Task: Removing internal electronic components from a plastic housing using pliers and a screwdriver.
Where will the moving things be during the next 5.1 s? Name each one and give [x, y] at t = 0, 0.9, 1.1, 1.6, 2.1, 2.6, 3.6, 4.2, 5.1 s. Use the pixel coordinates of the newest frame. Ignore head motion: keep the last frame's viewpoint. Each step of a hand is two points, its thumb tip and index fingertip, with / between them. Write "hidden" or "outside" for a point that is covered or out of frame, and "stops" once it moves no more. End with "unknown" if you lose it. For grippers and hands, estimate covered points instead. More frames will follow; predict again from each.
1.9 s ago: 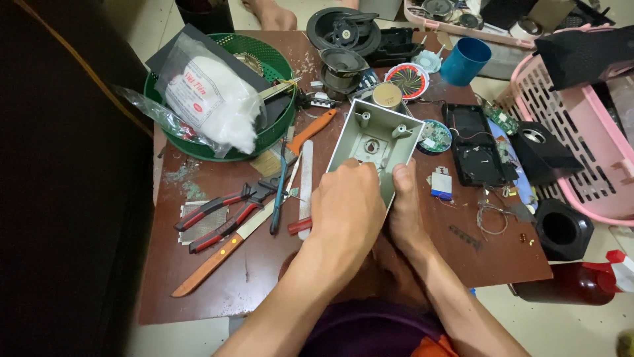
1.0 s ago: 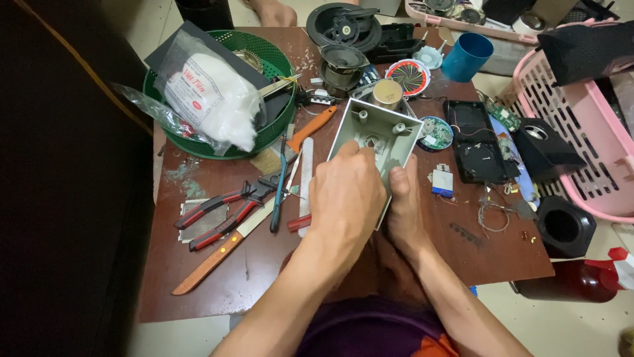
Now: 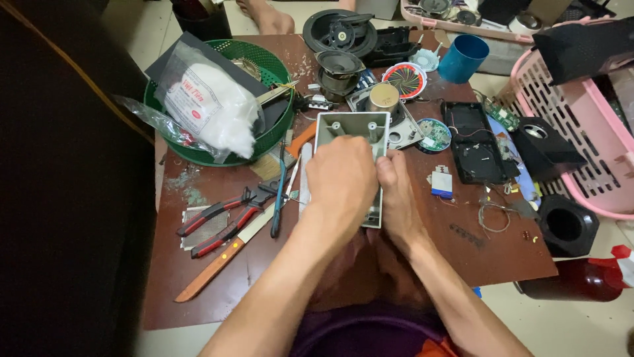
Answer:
grey plastic housing: [352, 164] [344, 179] [346, 174] [344, 160] [342, 164] [338, 167] [337, 166] [337, 165] [343, 158]
left hand: [371, 163]/[353, 163] [317, 169]/[315, 173] [324, 162]/[319, 167] [305, 156]/[306, 161] [314, 169]/[312, 170] [310, 170]/[308, 174] [311, 171]/[308, 176] [306, 170]/[305, 171] [312, 162]/[312, 161]
right hand: [380, 157]/[371, 156] [367, 222]/[416, 156] [345, 213]/[394, 153] [358, 183]/[380, 151] [354, 189]/[378, 148] [349, 193]/[376, 150] [349, 193]/[377, 153] [350, 193]/[377, 153] [354, 183]/[378, 152]

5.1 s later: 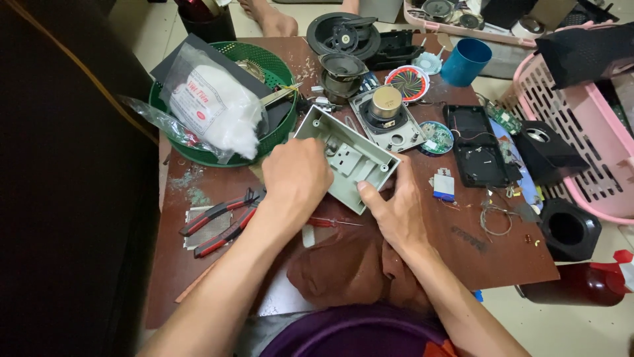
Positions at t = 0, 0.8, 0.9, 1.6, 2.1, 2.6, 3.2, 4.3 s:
small metal pliers: hidden [326, 151] [326, 151] [314, 149] [304, 148] [303, 147] [301, 150] hidden
left hand: [313, 163]/[313, 163] [306, 157]/[306, 162] [306, 160]/[308, 163] [309, 163]/[308, 166] [291, 150]/[296, 142] [294, 153]/[297, 147] [290, 167]/[296, 159] [344, 189]/[350, 194]
right hand: [356, 184]/[379, 153] [360, 181]/[381, 165] [360, 180]/[381, 163] [356, 183]/[380, 157] [358, 177]/[382, 157] [358, 180]/[383, 154] [360, 180]/[390, 148] [367, 173]/[394, 151]

